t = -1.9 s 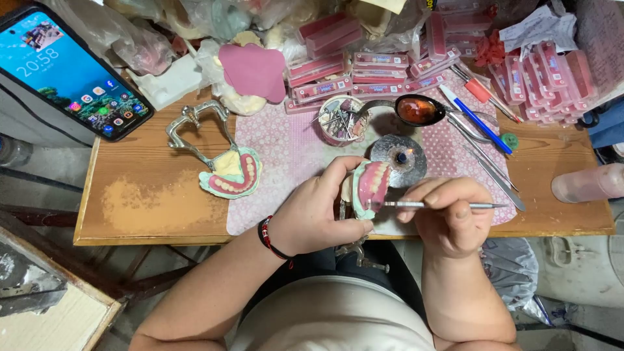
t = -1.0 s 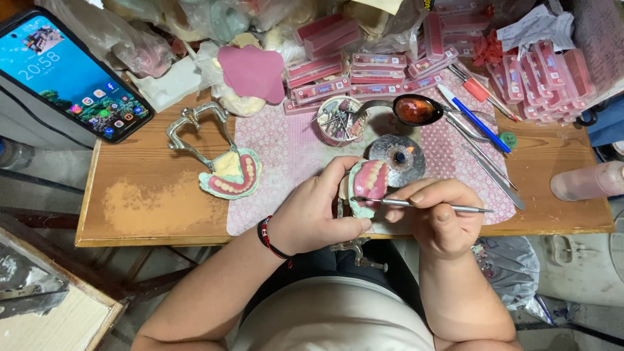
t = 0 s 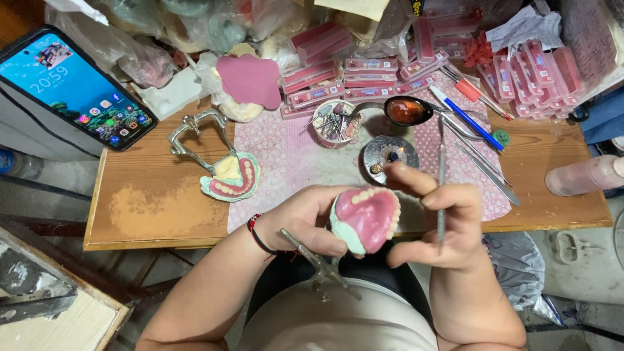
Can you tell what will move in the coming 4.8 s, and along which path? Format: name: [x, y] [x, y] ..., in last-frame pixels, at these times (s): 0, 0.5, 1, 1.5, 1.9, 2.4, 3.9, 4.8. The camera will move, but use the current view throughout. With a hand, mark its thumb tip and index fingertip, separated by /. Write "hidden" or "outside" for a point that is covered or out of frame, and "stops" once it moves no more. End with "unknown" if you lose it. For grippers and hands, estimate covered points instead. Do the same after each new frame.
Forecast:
upper wax denture on metal articulator arm: [363, 221] [372, 242] [392, 218] [341, 181] [350, 165] [353, 173] [358, 192] [357, 200]
metal wax spatula: [441, 185] [417, 204] [460, 204] [456, 200] [450, 170] [462, 131] [436, 180] [425, 178]
left hand: [346, 250]/[372, 216] [345, 258]/[360, 237] [374, 280]/[356, 181] [356, 225]/[332, 167] [358, 198]/[343, 146] [360, 200]/[350, 150] [354, 222]/[356, 171] [353, 221]/[355, 164]
right hand: [388, 261]/[428, 207] [372, 274]/[410, 233] [377, 251]/[439, 229] [432, 193]/[428, 181] [456, 166]/[436, 156] [471, 124]/[453, 120] [453, 176]/[432, 177] [447, 171]/[428, 172]

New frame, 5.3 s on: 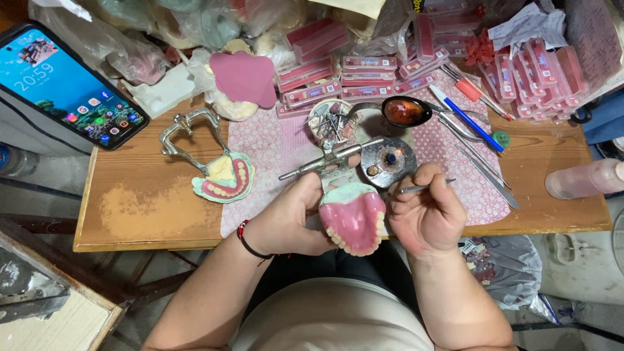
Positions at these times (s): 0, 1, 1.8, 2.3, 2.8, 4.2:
upper wax denture on metal articulator arm: [353, 217] [351, 186] [352, 192] [354, 197] [355, 199] [351, 195]
metal wax spatula: [419, 187] [452, 163] [466, 135] [431, 184] [431, 191] [470, 134]
left hand: [340, 246]/[346, 189] [343, 212]/[336, 171] [340, 216]/[343, 175] [343, 219]/[346, 169] [340, 219]/[342, 174] [337, 222]/[342, 168]
right hand: [441, 180]/[422, 180] [471, 158]/[448, 156] [476, 128]/[462, 127] [441, 183]/[423, 180] [444, 189]/[423, 188] [478, 126]/[463, 126]

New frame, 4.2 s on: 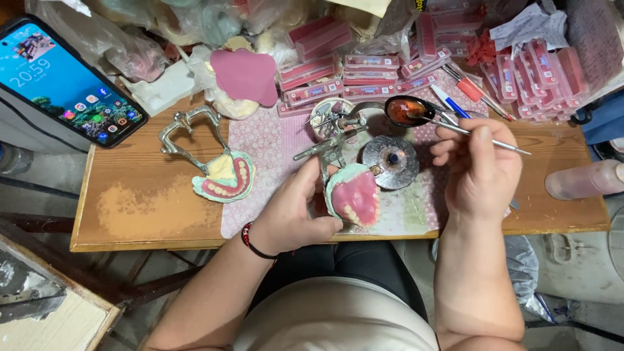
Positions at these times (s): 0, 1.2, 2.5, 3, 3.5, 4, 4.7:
metal wax spatula: [472, 135] [432, 191] [451, 195] [450, 158] [474, 148] [473, 138] [425, 202]
left hand: [338, 222]/[343, 168] [341, 227]/[360, 161] [345, 226]/[361, 161] [337, 218]/[345, 156] [333, 213]/[341, 155] [333, 214]/[343, 149] [341, 214]/[346, 151]
right hand: [481, 127]/[465, 126] [438, 188]/[422, 187] [459, 194]/[443, 188] [467, 148]/[445, 152] [488, 143]/[468, 140] [484, 132]/[470, 132] [437, 207]/[417, 200]

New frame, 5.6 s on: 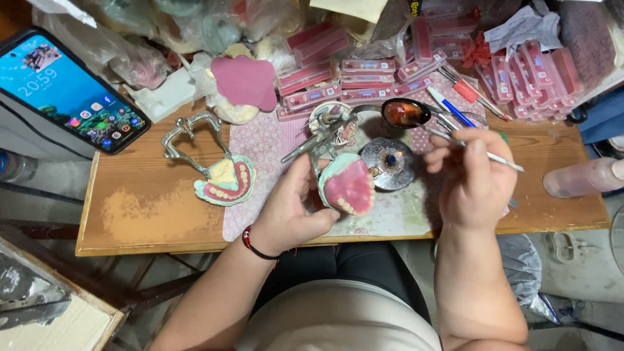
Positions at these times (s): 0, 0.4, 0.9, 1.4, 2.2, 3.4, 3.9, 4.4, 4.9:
upper wax denture on metal articulator arm: [347, 184] [347, 187] [347, 188] [347, 187] [347, 185] [345, 170] stops
metal wax spatula: [468, 146] [462, 142] [417, 204] [419, 207] [421, 222] [459, 140] [419, 180] [419, 184] [446, 161]
left hand: [338, 210]/[335, 160] [344, 209]/[339, 147] [349, 204]/[340, 165] [346, 205]/[338, 163] [351, 205]/[338, 164] [343, 197]/[324, 135] [356, 201]/[348, 145] [349, 200]/[343, 146] [344, 200]/[330, 144]
right hand: [474, 140]/[456, 136] [472, 135]/[454, 133] [425, 207]/[405, 199] [426, 212]/[407, 204] [427, 232]/[404, 217] [472, 133]/[454, 131] [437, 178]/[416, 175] [431, 184]/[413, 179] [460, 152]/[441, 155]

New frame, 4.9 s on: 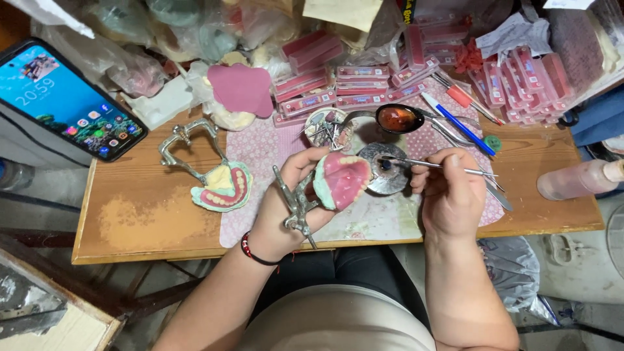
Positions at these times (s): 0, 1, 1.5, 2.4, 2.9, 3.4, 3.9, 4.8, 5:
upper wax denture on metal articulator arm: [340, 181] [343, 179] [344, 180] [352, 190] stops
metal wax spatula: [441, 167] [449, 169] [450, 168] [416, 188] [420, 186] [418, 186] [421, 196] [425, 207] [428, 206]
left hand: [340, 207]/[326, 152] [345, 204]/[328, 153] [347, 206]/[329, 153] [352, 212]/[344, 164] [346, 212]/[341, 162] [354, 214]/[347, 163] [346, 210]/[339, 160] stops
right hand: [455, 158]/[436, 161] [460, 158]/[444, 162] [459, 159]/[443, 162] [430, 185]/[415, 184] [437, 183]/[421, 182] [436, 182]/[418, 181] [438, 193]/[417, 193] [435, 212]/[413, 205] [439, 209]/[418, 204]

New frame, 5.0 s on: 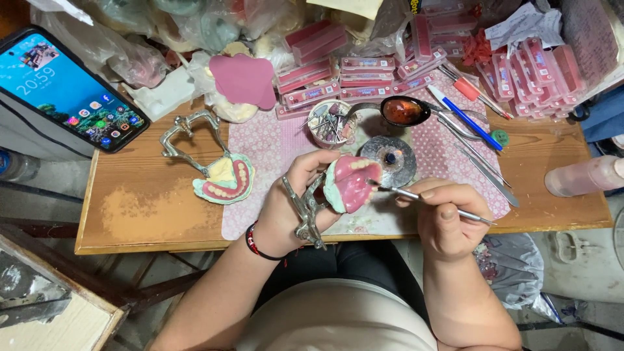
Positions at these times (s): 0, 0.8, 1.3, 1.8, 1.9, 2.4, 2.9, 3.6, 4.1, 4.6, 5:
upper wax denture on metal articulator arm: [351, 184] [347, 178] [349, 177] [349, 182] [350, 181] [350, 181] [348, 180] [344, 170] stops
metal wax spatula: [433, 203] [464, 138] [468, 155] [425, 203] [429, 198] [436, 201] [437, 199] [454, 167] [453, 169] [454, 169] [464, 138]
left hand: [347, 206]/[339, 154] [341, 200]/[333, 141] [338, 199]/[330, 146] [338, 199]/[331, 147] [337, 197]/[331, 147] [336, 201]/[331, 149] [336, 201]/[332, 148] [340, 191]/[325, 135] [341, 189]/[325, 132] [346, 189]/[331, 135] [344, 188]/[331, 134]
right hand: [445, 206]/[423, 200] [476, 133]/[460, 130] [482, 148]/[459, 148] [437, 208]/[415, 200] [441, 202]/[421, 194] [445, 205]/[424, 198] [449, 201]/[428, 195] [466, 154]/[447, 158] [462, 156]/[445, 161] [460, 156]/[444, 161] [476, 133]/[459, 131]

